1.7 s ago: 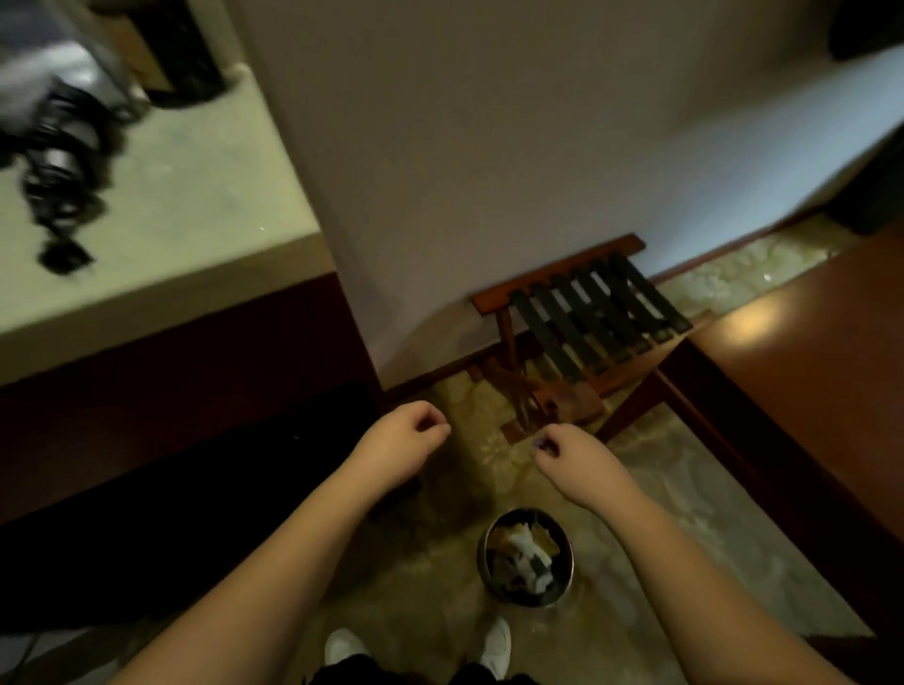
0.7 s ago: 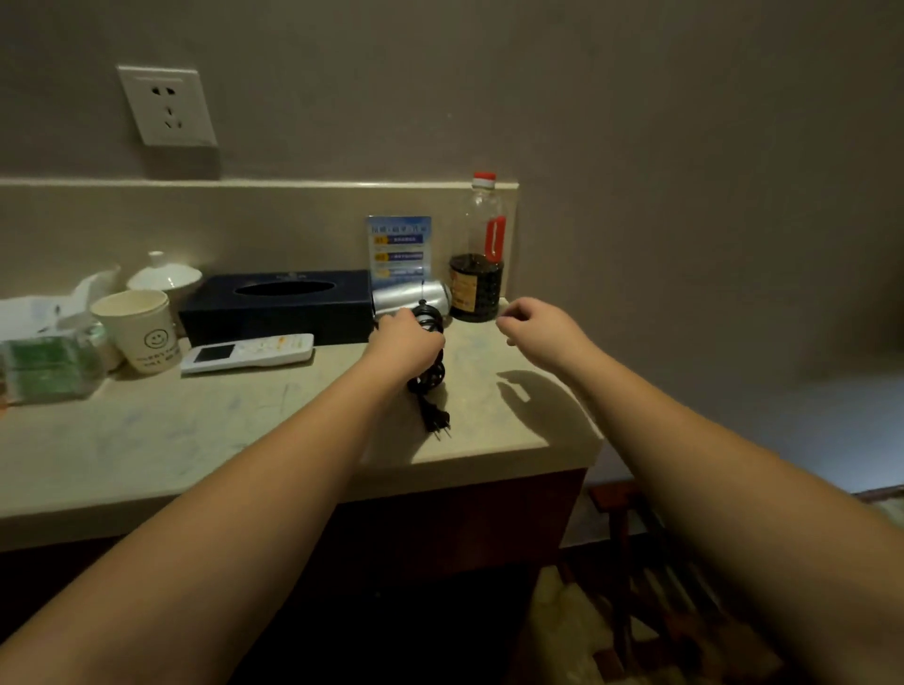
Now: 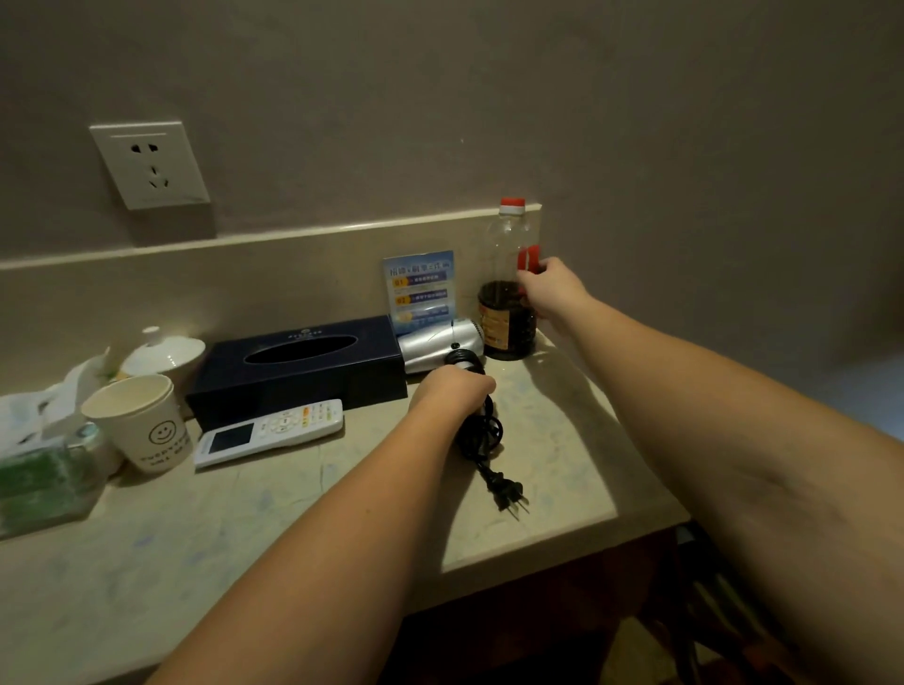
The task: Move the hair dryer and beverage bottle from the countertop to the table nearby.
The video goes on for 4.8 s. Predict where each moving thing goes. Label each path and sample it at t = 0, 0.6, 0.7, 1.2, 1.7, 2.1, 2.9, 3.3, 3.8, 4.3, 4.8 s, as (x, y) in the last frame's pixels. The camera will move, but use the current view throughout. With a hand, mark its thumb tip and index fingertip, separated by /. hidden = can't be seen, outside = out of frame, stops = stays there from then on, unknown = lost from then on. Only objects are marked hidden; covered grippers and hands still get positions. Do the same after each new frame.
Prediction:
silver hair dryer with black cord: (460, 356) (490, 307) (508, 291) (825, 387) outside outside outside outside outside outside outside
red-capped bottle of dark beverage: (508, 285) (596, 239) (648, 225) outside outside outside outside outside outside stops
left hand: (486, 388)/(468, 391) (506, 339)/(495, 345) (530, 325)/(521, 331) outside/(884, 460) outside outside outside outside outside outside outside
right hand: (519, 268)/(531, 264) (626, 209)/(616, 211) (687, 197)/(675, 194) outside outside outside outside outside outside outside outside

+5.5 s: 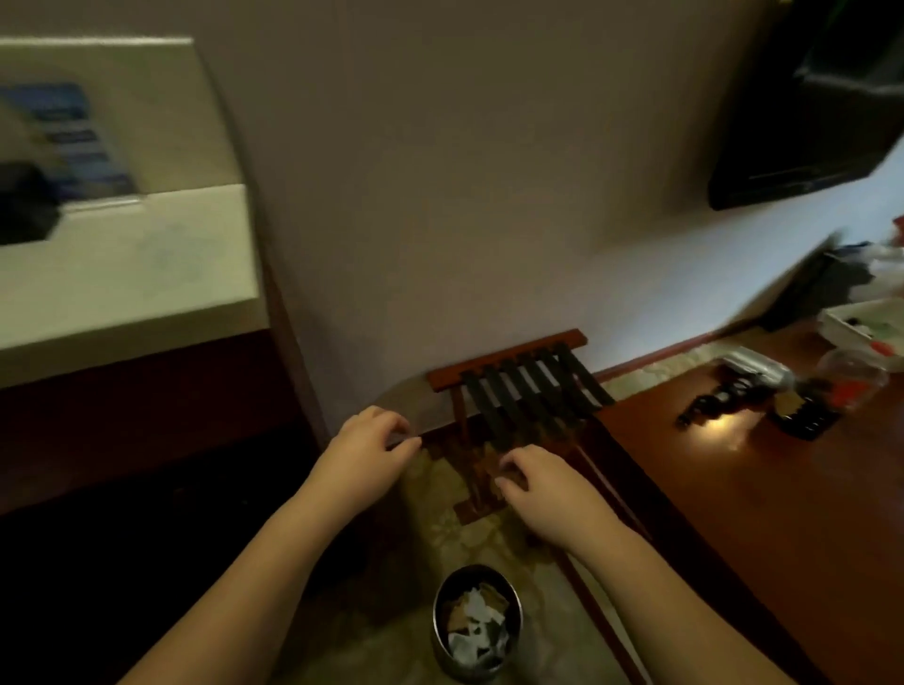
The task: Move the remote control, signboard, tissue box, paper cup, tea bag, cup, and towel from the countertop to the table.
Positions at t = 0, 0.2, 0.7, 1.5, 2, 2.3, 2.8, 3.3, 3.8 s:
white remote control: hidden outside outside outside outside outside outside (95, 348) (483, 488)
blue acrylic signboard: (68, 144) (68, 144) (68, 144) (68, 144) (75, 143) (75, 145) (51, 125) (301, 292) (663, 508)
left hand: (422, 430)/(415, 424) (306, 408)/(304, 397) outside outside outside outside outside (121, 318)/(135, 319) (516, 464)/(504, 456)
right hand: (491, 472)/(491, 454) (386, 434)/(391, 417) (170, 293)/(171, 285) (118, 179)/(134, 174) (99, 174)/(111, 172) (102, 175)/(113, 175) (93, 177)/(98, 172) (318, 342)/(327, 329) (656, 543)/(651, 529)

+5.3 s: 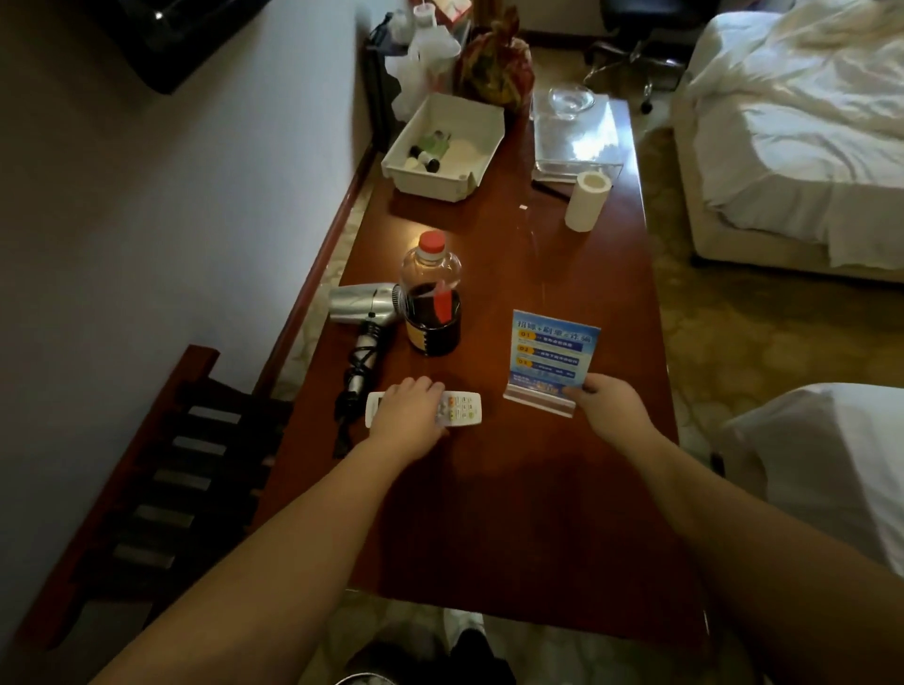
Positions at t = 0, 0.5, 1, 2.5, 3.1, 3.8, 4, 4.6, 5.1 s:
white remote control: (427, 408) (430, 384) stops
blue acrylic signboard: (549, 362) (510, 327) stops
left hand: (449, 412)/(443, 380) (448, 391)/(445, 358) (446, 396)/(442, 349) outside unknown
right hand: (568, 385)/(562, 383) (528, 341)/(525, 337) (524, 334)/(525, 322) outside unknown

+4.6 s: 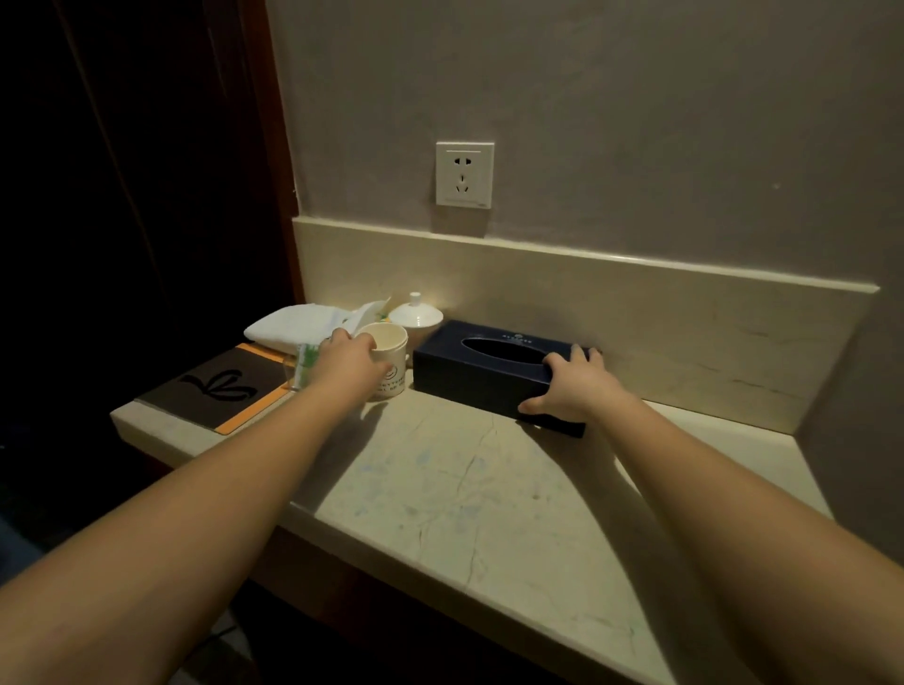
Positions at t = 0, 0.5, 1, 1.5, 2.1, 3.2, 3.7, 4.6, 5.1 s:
dark blue tissue box: (501, 369) (512, 371) (600, 411) outside hidden hidden hidden hidden hidden
paper cup with smiley face: (386, 357) (377, 367) (339, 450) outside hidden hidden hidden hidden hidden
left hand: (386, 356)/(372, 344) (377, 367)/(364, 359) (333, 457)/(320, 445) outside unknown
right hand: (520, 399)/(547, 352) (524, 410)/(557, 361) (620, 546)/(681, 458) outside unknown

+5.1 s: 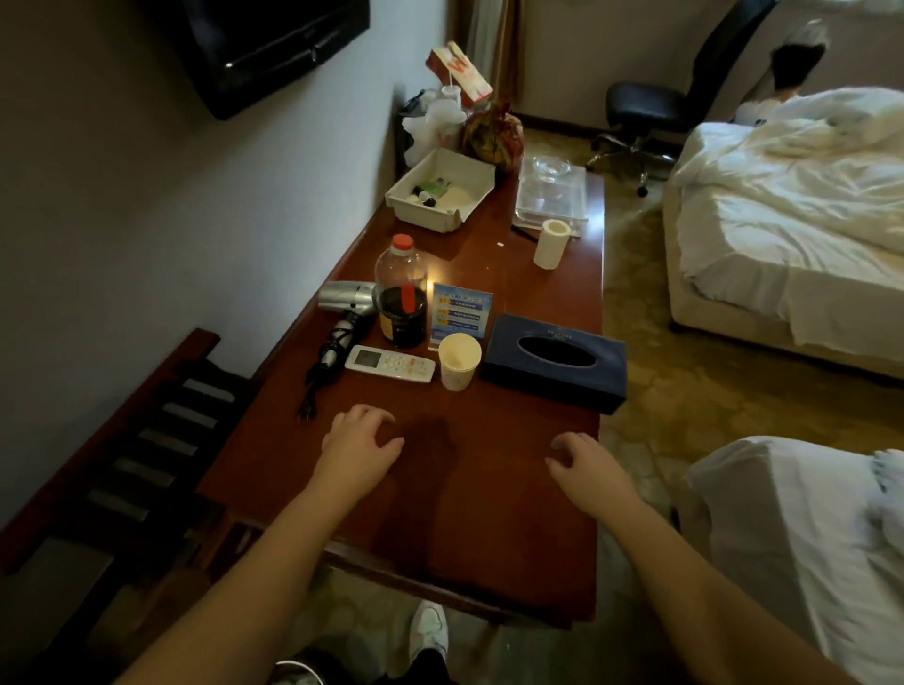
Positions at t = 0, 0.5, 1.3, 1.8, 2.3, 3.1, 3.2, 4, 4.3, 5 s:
left hand: (401, 430)/(394, 412) outside unknown
right hand: (546, 452)/(550, 436) (462, 671)/(458, 637) unknown

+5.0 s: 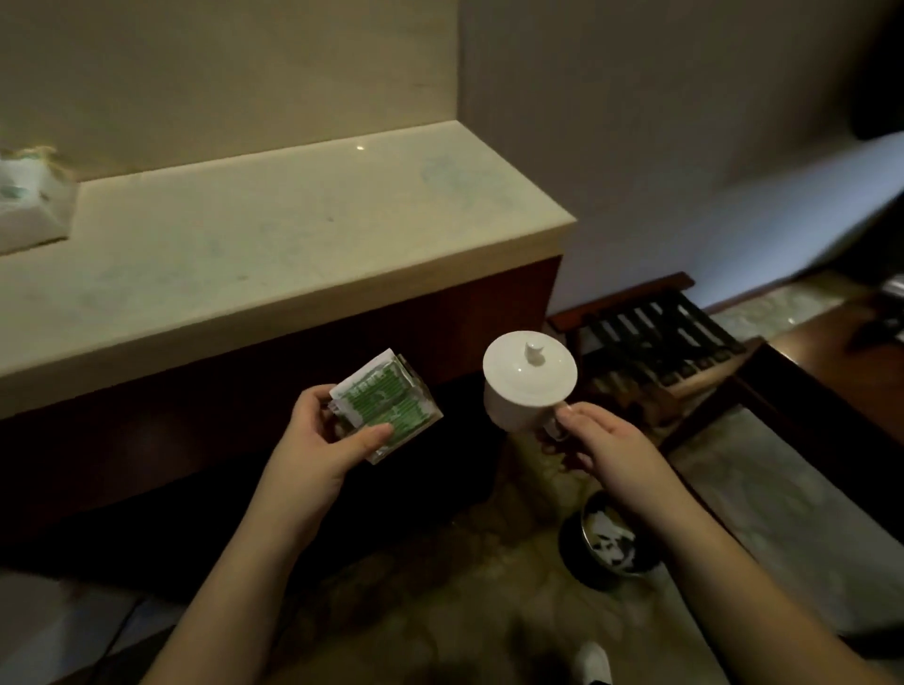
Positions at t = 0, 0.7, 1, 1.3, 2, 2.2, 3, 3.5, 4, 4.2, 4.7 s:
clear holder of green tea bags: (386, 405) (819, 406) outside outside outside outside outside stops
white lidded ceramic cup: (528, 381) outside outside outside outside outside outside outside outside outside hidden
left hand: (388, 426)/(360, 388) (821, 433)/(799, 386) outside outside outside outside (890, 349)/(901, 335) outside/(903, 331) (858, 393)/(837, 385) (819, 410)/(796, 404) (679, 393)/(666, 392)
right hand: (557, 406)/(539, 424) outside outside outside outside outside outside outside outside outside (773, 414)/(753, 413)

